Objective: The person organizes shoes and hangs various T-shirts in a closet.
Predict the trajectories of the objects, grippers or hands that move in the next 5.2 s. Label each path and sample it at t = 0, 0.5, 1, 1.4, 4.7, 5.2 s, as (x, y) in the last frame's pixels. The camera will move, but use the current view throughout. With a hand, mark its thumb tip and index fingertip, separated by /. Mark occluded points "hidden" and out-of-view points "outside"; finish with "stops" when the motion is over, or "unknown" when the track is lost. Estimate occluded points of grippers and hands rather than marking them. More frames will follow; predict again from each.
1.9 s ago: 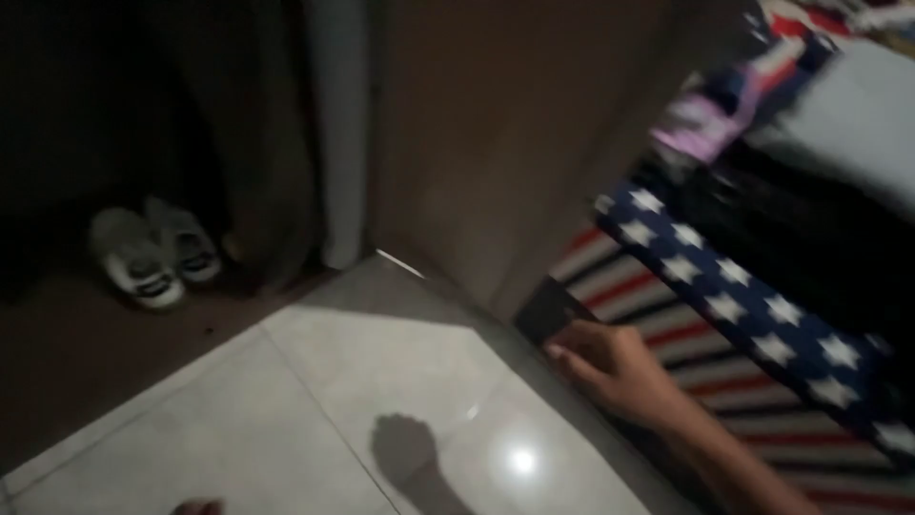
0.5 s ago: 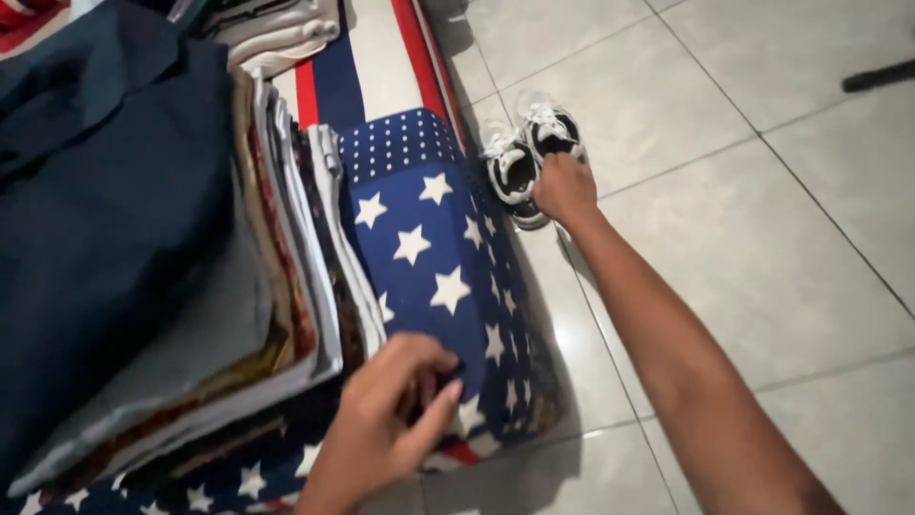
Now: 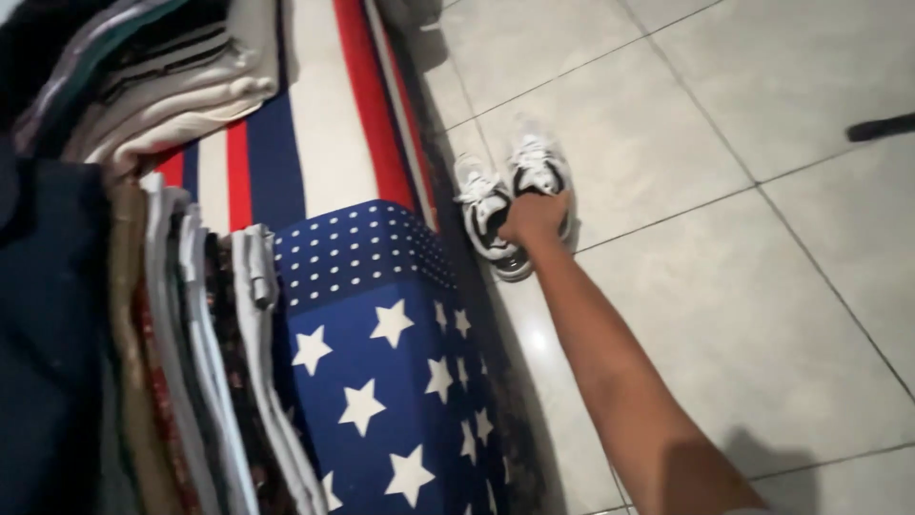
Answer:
pair of white and black sneakers: (515, 200) (549, 263) outside outside outside outside
right hand: (499, 234)/(520, 218) (546, 280)/(560, 271) outside outside outside outside

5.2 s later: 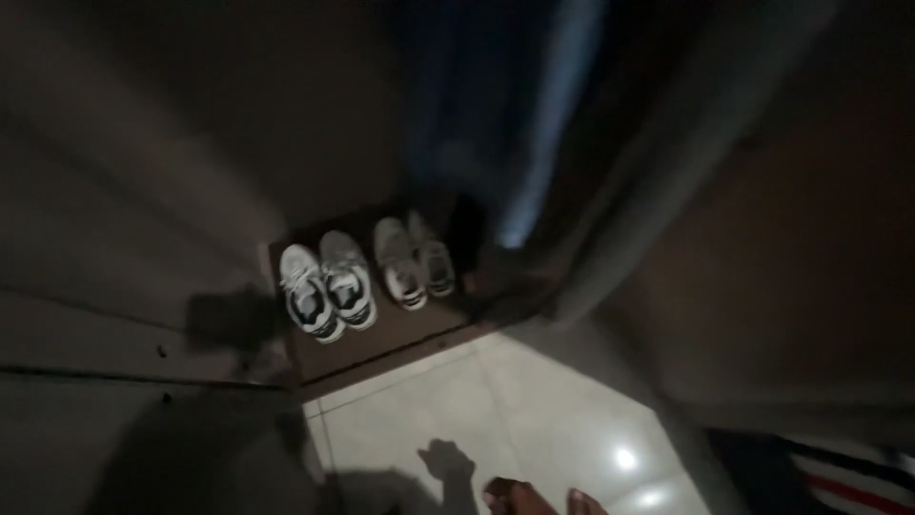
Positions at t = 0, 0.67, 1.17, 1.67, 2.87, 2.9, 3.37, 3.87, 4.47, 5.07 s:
right hand: (494, 473)/(489, 479) outside outside unknown

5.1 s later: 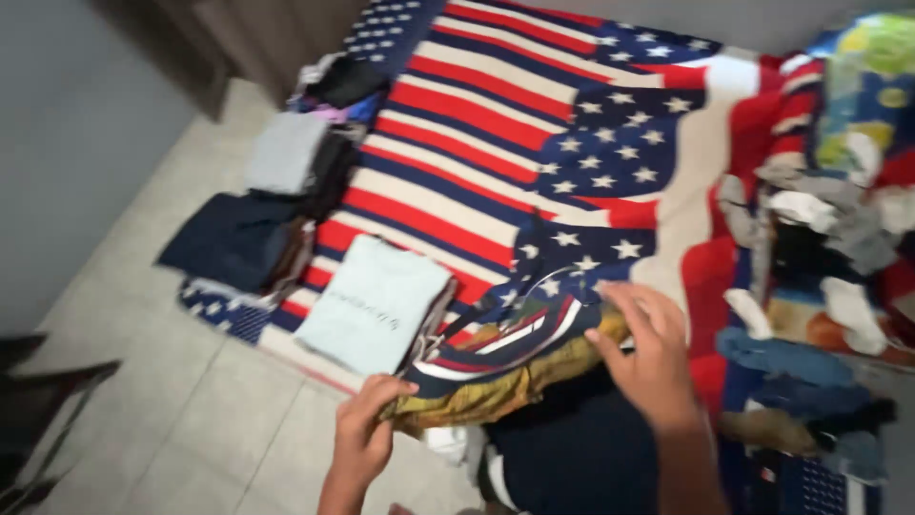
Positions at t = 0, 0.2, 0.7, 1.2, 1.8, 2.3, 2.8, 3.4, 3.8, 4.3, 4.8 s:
yellow plaid shorts on a hanger: (508, 369) (378, 425) outside (1, 473) outside outside outside outside outside outside outside
left hand: (385, 415)/(407, 382) (250, 497)/(260, 459) outside outside outside outside outside outside outside outside outside
right hand: (604, 318)/(640, 281) (487, 377)/(487, 349) (284, 445)/(251, 435) (94, 364)/(101, 357) outside outside outside outside outside outside outside

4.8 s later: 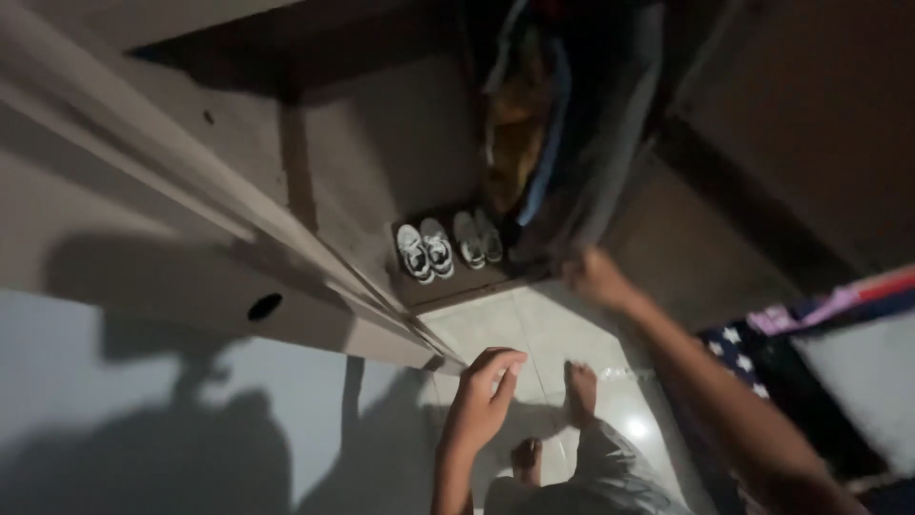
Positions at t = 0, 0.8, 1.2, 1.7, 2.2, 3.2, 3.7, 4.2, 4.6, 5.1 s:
left hand: (514, 356)/(520, 346) outside outside outside outside outside outside unknown
right hand: (572, 259)/(584, 230) outside outside unknown

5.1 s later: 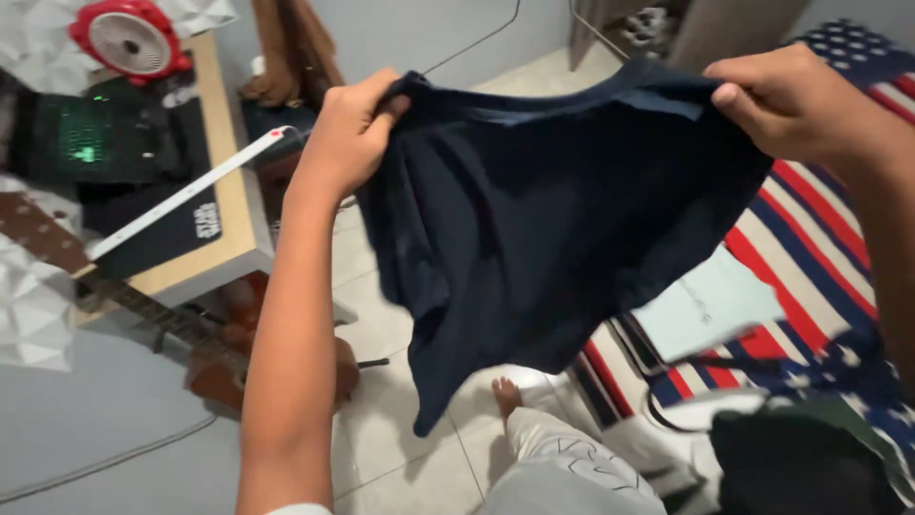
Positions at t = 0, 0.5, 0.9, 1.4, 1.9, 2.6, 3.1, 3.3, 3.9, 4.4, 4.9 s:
navy T-shirt on a hanger: (543, 222) (421, 62) outside outside outside outside outside outside outside outside outside
left hand: (399, 101)/(398, 91) outside outside outside outside outside outside outside outside outside outside
right hand: (703, 114)/(710, 114) outside outside outside outside outside outside outside outside outside outside

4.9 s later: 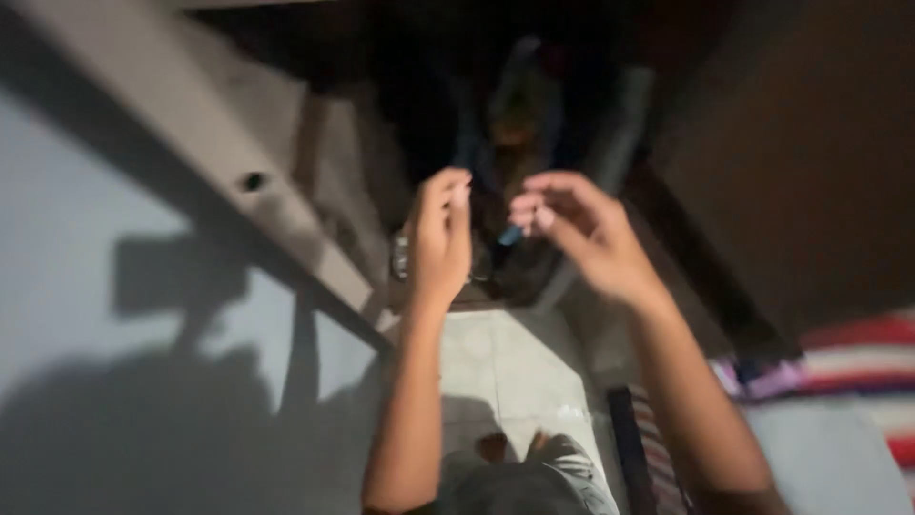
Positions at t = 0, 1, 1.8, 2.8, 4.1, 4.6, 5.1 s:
left hand: (463, 185)/(463, 169) outside outside outside outside unknown

